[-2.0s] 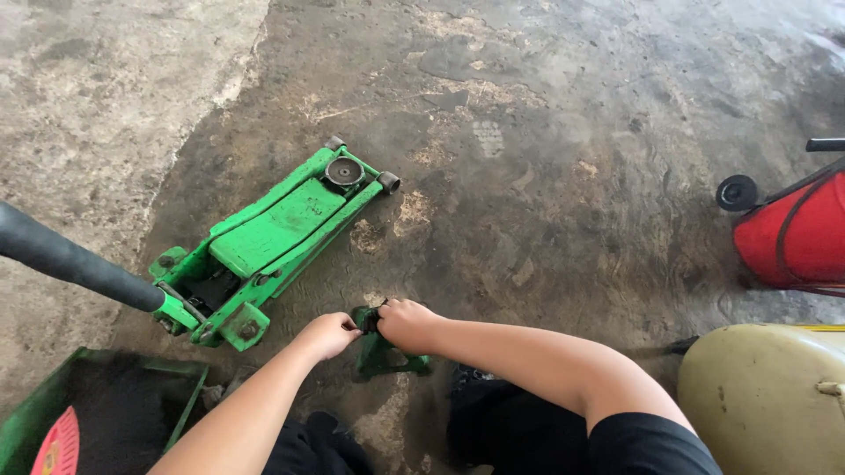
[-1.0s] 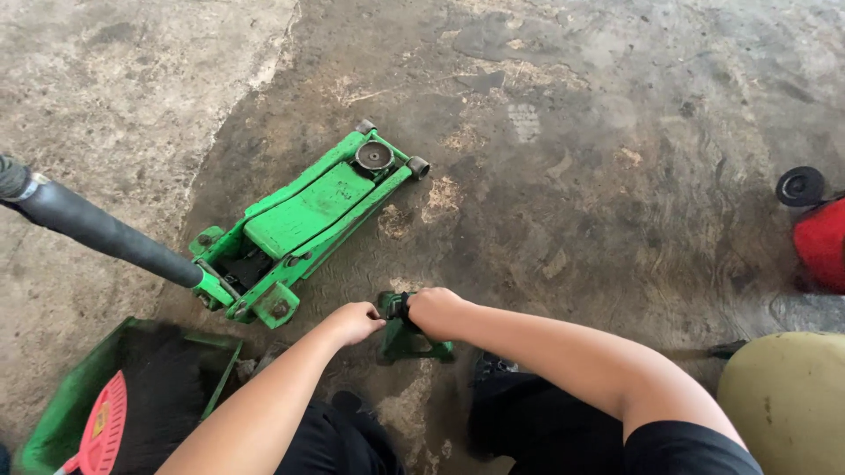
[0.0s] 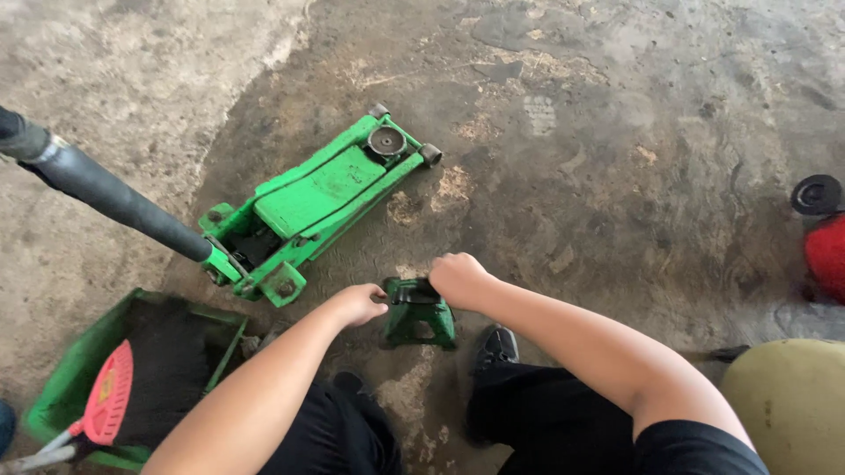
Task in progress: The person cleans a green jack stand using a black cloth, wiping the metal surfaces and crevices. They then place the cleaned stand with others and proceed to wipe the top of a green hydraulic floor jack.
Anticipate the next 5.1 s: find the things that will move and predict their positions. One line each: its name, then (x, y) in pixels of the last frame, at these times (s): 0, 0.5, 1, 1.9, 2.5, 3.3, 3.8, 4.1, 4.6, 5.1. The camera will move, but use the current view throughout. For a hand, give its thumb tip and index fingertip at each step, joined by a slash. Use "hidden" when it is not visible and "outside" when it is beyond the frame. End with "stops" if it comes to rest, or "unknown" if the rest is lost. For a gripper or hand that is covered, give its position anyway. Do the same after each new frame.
black cloth: (428, 286) (428, 292) (414, 297) (389, 295) (430, 285) (438, 277) (430, 294) (434, 297) (427, 292) (421, 291)
right hand: (453, 295)/(451, 291) (452, 299)/(450, 295) (432, 304)/(427, 303) (406, 297)/(391, 297) (458, 287)/(455, 285) (438, 282)/(444, 287) (436, 301)/(430, 291) (436, 294)/(441, 290) stops

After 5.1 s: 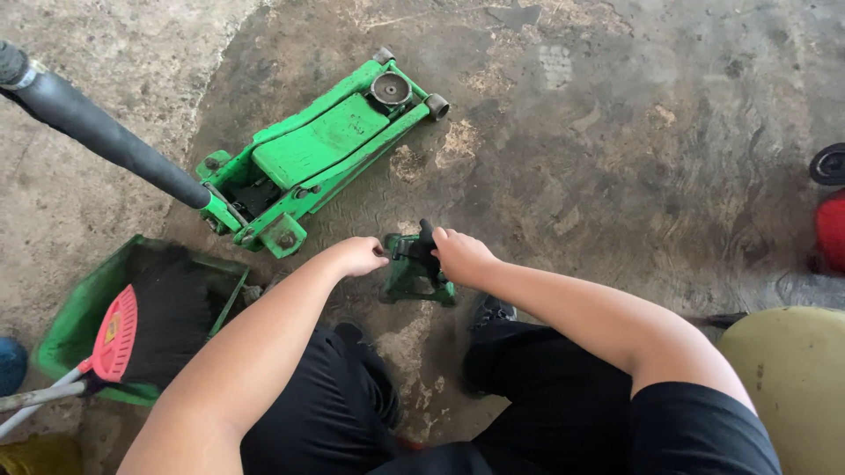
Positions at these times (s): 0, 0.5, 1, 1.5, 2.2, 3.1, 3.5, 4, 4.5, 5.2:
black cloth: (425, 247) (433, 250) (445, 240) (425, 238) (443, 268) (413, 247) (425, 255) (432, 250) (439, 250) (442, 252)
left hand: (387, 263)/(380, 254) (394, 264)/(387, 256) (390, 262)/(383, 253) (393, 262)/(387, 253) (392, 260)/(386, 251) (392, 260)/(386, 250) (393, 259)/(386, 248) (389, 261)/(391, 236) (402, 259)/(393, 243) (423, 260)/(390, 225)
right hand: (435, 252)/(443, 242) (440, 243)/(449, 237) (455, 231)/(462, 222) (448, 263)/(434, 244) (451, 281)/(438, 263) (431, 262)/(426, 255) (432, 261)/(420, 254) (438, 259)/(429, 252) (445, 241)/(442, 239) (447, 246)/(444, 242)

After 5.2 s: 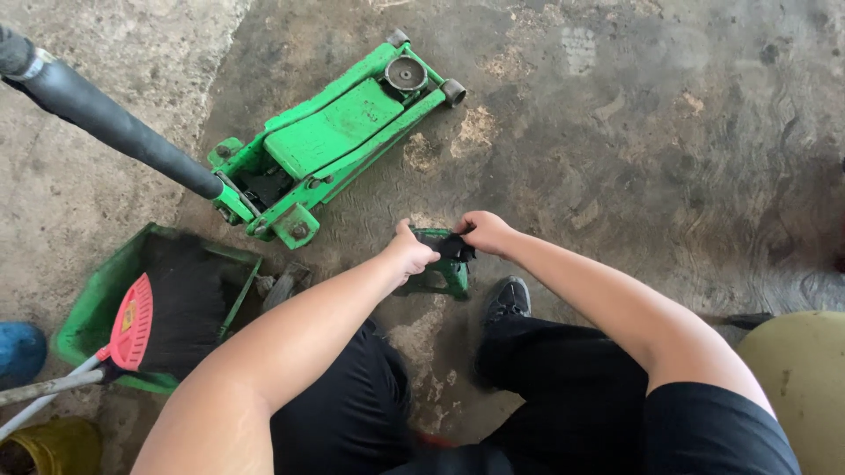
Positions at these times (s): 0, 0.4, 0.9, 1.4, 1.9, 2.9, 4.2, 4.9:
black cloth: (456, 247) (462, 253) (460, 265) (469, 261) (473, 250) (480, 229) hidden (467, 256)
left hand: (435, 254)/(402, 218) (441, 255)/(415, 221) (436, 263)/(410, 224) (394, 255)/(390, 235) (390, 268)/(389, 260) (408, 263)/(412, 257) (421, 249)/(414, 239) (428, 256)/(418, 206)
right hand: (461, 240)/(457, 236) (469, 246)/(463, 240) (468, 256)/(463, 252) (472, 270)/(461, 253) (446, 278)/(454, 251) (454, 246)/(476, 229) (431, 253)/(458, 253) (490, 246)/(484, 244)

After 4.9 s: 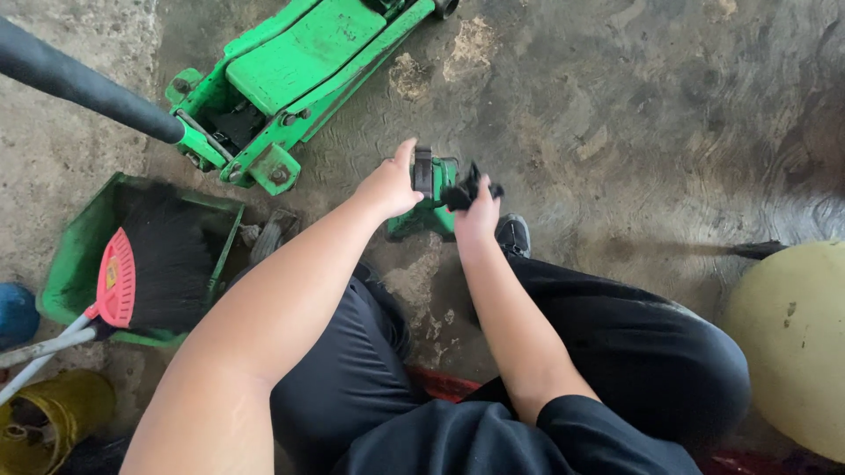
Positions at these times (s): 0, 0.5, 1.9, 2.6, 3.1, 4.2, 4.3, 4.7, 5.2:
black cloth: (466, 193) (448, 178) (449, 186) (447, 175) (446, 189) (448, 193) (447, 191) (447, 179) (447, 191)
right hand: (491, 180)/(485, 178) (440, 196)/(449, 179) (433, 198)/(439, 191) (437, 179)/(443, 173) (437, 189)/(442, 186) (440, 197)/(439, 178) (439, 196)/(438, 179) (446, 173)/(446, 169) (441, 194)/(443, 183)

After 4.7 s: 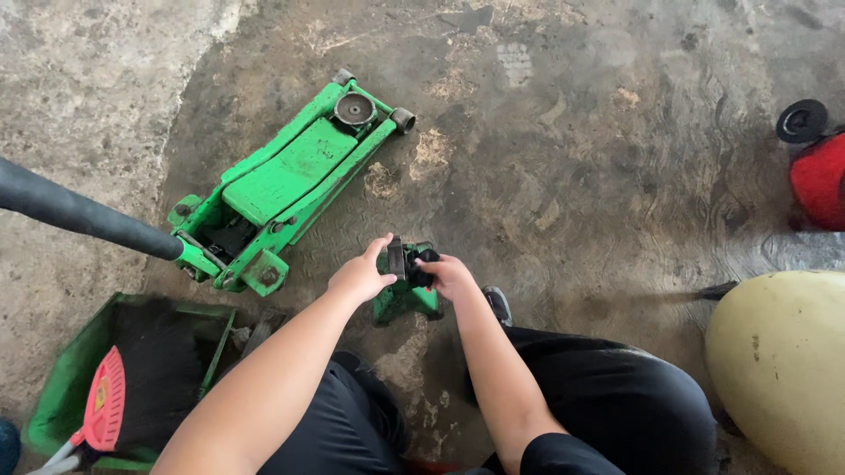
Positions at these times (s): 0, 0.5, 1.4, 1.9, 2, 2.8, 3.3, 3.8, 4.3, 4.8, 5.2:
black cloth: (424, 265) (425, 276) (428, 260) (427, 278) (426, 279) (414, 245) (430, 276) (428, 250) (430, 273) (435, 259) (434, 285)
right hand: (422, 260)/(421, 257) (419, 279)/(420, 269) (425, 257)/(436, 254) (421, 274)/(425, 268) (418, 277)/(423, 269) (403, 246)/(415, 241) (422, 271)/(428, 281) (424, 246)/(432, 251) (423, 272)/(434, 273) (430, 253)/(439, 252) (430, 282)/(435, 284)

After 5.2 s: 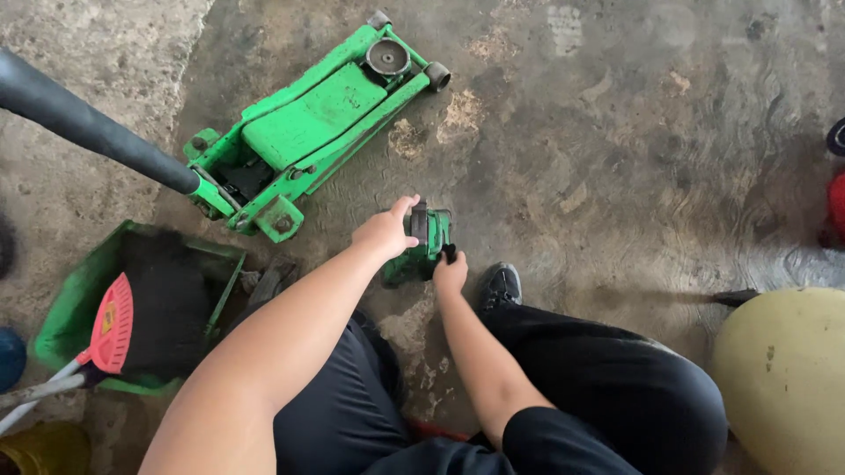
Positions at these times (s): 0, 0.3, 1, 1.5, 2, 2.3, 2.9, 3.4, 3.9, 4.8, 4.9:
black cloth: (446, 253) (439, 256) (444, 241) (446, 248) (445, 268) (447, 245) (445, 258) (452, 235) (448, 227) stops
right hand: (443, 250)/(447, 253) (435, 255)/(443, 245) (439, 250)/(438, 244) (437, 253)/(440, 248) (438, 270)/(440, 264) (438, 250)/(439, 243) (437, 263)/(441, 262) (442, 236)/(443, 232) (437, 226)/(437, 221) (444, 233)/(446, 228) (442, 230)/(445, 229)

